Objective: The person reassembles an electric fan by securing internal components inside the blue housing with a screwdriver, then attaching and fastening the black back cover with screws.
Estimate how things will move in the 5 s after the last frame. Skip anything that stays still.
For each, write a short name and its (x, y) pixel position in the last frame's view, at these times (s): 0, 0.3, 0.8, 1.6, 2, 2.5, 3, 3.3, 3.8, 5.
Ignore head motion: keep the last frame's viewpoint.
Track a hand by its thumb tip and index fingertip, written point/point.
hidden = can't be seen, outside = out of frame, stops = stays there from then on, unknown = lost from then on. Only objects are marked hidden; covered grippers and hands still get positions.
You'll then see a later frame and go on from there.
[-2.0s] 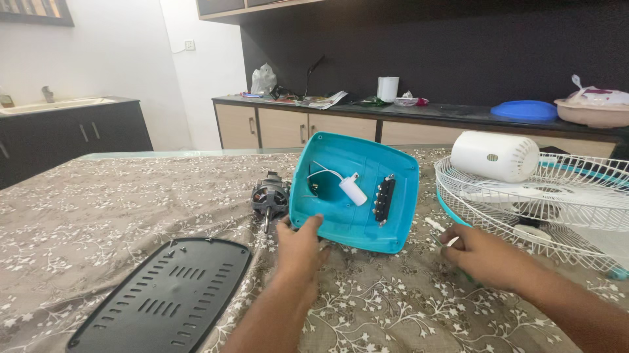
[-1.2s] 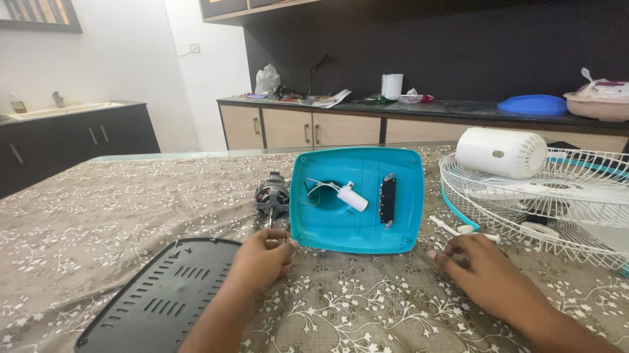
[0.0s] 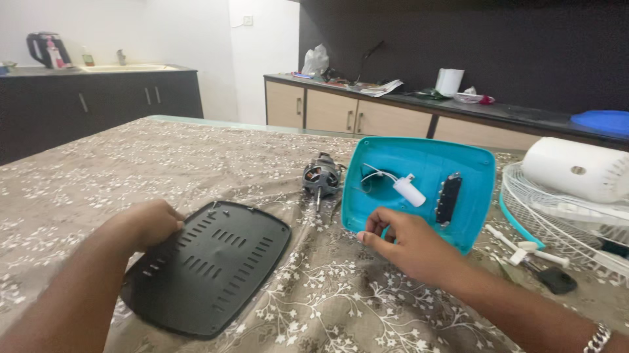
black vented cover: (208, 268) (202, 286) (241, 298) (394, 305) (423, 312) stops
small silver screw: (214, 204) (214, 204) (214, 204) (214, 204) (214, 204) (214, 204) (288, 225) (330, 237) (397, 256) hidden
left hand: (181, 228)/(187, 227) (188, 233)/(197, 230) (240, 231)/(245, 226) (370, 250)/(371, 243) (398, 281)/(383, 260) (398, 280)/(391, 275) (470, 227)/(460, 224) (486, 240)/(484, 229) (402, 267)/(392, 252) (479, 242)/(478, 236)
right hand: (361, 238)/(370, 238) (315, 243)/(321, 239) (325, 261)/(326, 252) (450, 316)/(454, 299) (428, 310)/(433, 294) (455, 310)/(449, 300) (488, 227)/(472, 225) (488, 240)/(473, 233) (426, 258)/(423, 261) (479, 237)/(470, 232)

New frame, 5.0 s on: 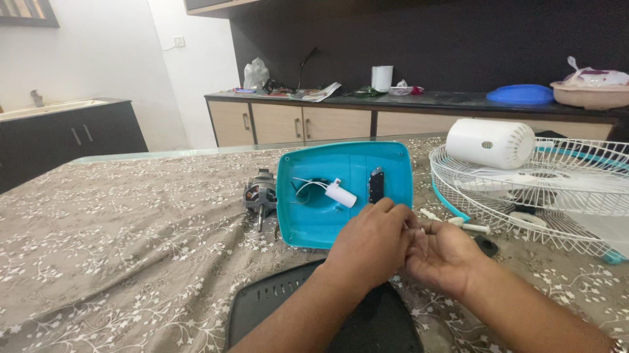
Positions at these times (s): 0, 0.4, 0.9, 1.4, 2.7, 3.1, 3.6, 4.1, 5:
black vented cover: (329, 319) (329, 319) (329, 319) (329, 319) (315, 307) (307, 310) (250, 189) (313, 121) (350, 199)
left hand: (407, 231)/(407, 225) (389, 215)/(380, 206) (290, 207)/(273, 198) (290, 218)/(279, 205) (250, 283)/(259, 275) (246, 292)/(247, 285) (213, 170)/(222, 162) (251, 160)/(264, 121) (287, 194)/(279, 190)
right hand: (416, 224)/(406, 222) (437, 214)/(454, 231) (437, 229)/(455, 253) (408, 271)/(426, 280) (411, 261)/(414, 252) (438, 284)/(429, 273) (454, 177)/(412, 237) (423, 140)/(408, 132) (421, 199)/(420, 182)

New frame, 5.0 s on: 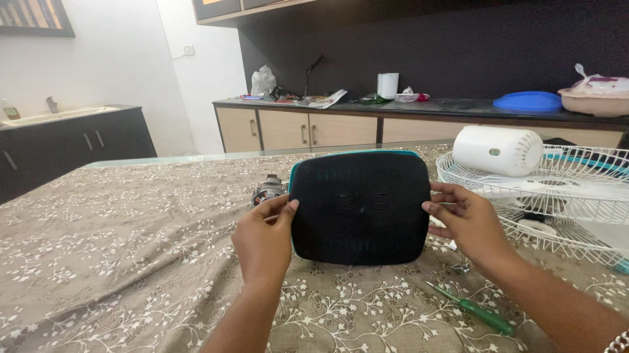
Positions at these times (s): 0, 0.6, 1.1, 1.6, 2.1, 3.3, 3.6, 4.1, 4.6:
left hand: (294, 201)/(286, 197) (287, 204)/(281, 201) (290, 198)/(279, 186) (293, 206)/(297, 200) (296, 157)/(304, 175) (324, 207)/(294, 189) (318, 262)/(293, 229) (319, 258)/(295, 230) (343, 157)/(313, 122)
right hand: (428, 207)/(427, 191) (423, 203)/(422, 184) (415, 203)/(422, 185) (409, 188)/(408, 180) (407, 187)/(401, 183) (392, 249)/(403, 195) (400, 255)/(400, 228) (405, 237)/(407, 227) (456, 242)/(447, 229)

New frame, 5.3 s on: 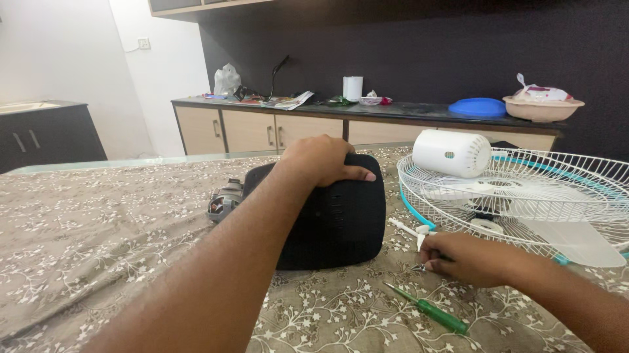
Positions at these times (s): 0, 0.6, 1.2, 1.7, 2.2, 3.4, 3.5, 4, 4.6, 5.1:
green screwdriver: (430, 310) (430, 310) (430, 310) (430, 310) (430, 310) (430, 310) (430, 310) (430, 310) (423, 268) (420, 174)
small silver screw: hidden hidden (387, 181) (368, 167) (366, 160) (373, 165) (373, 166) hidden hidden (370, 161)
left hand: (374, 180)/(347, 158) (373, 179)/(350, 153) (370, 176)/(353, 150) (364, 173)/(351, 151) (360, 177)/(363, 146) (366, 183)/(380, 150) (370, 182)/(380, 153) (372, 172)/(371, 160) (368, 172)/(369, 158) (368, 179)/(374, 154)
right hand: (428, 267)/(428, 266) (420, 220)/(424, 222) (396, 180)/(392, 179) (381, 163)/(375, 161) (375, 160)/(369, 160) (379, 167)/(382, 176) (383, 169)/(384, 180) (397, 288)/(419, 287) (426, 265)/(422, 270) (425, 167)/(419, 179)

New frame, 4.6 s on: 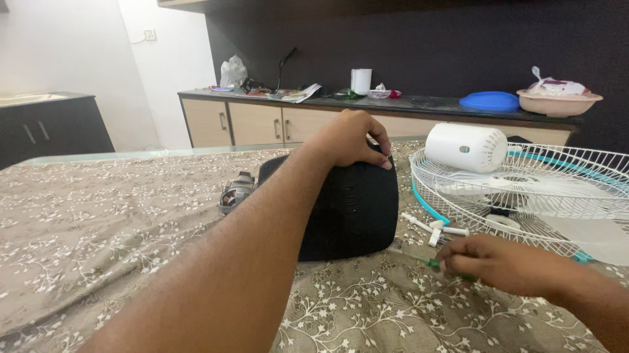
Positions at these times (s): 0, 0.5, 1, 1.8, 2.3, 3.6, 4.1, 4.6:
green screwdriver: (438, 265) (439, 170) (433, 151) (430, 163) (430, 166) (427, 159) (412, 157) (405, 162)
right hand: (441, 262)/(436, 267) (444, 162)/(437, 175) (425, 156)/(438, 141) (420, 167)/(435, 154) (418, 170)/(433, 159) (408, 166)/(416, 142) (414, 171)/(410, 159) (410, 179)/(405, 156)

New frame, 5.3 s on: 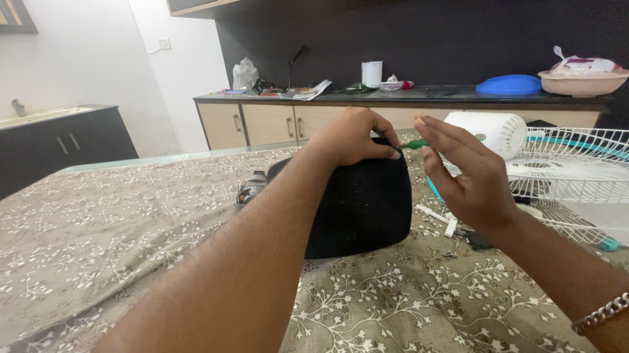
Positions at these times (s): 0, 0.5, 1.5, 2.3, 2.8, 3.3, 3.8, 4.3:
green screwdriver: (418, 144) (415, 146) (407, 150) (413, 151) (408, 154) (423, 158) (448, 202) (467, 235)
left hand: (394, 159)/(395, 146) (396, 161)/(397, 144) (395, 160)/(399, 140) (396, 158)/(394, 146) (396, 158)/(397, 147) (395, 160)/(396, 147) (405, 166)/(405, 143) (299, 170)/(275, 157)
right hand: (426, 157)/(419, 129) (423, 159)/(414, 133) (412, 162)/(417, 151) (421, 167)/(411, 143) (422, 169)/(415, 161) (419, 168)/(425, 141) (451, 152)/(440, 164) (446, 263)/(460, 255)

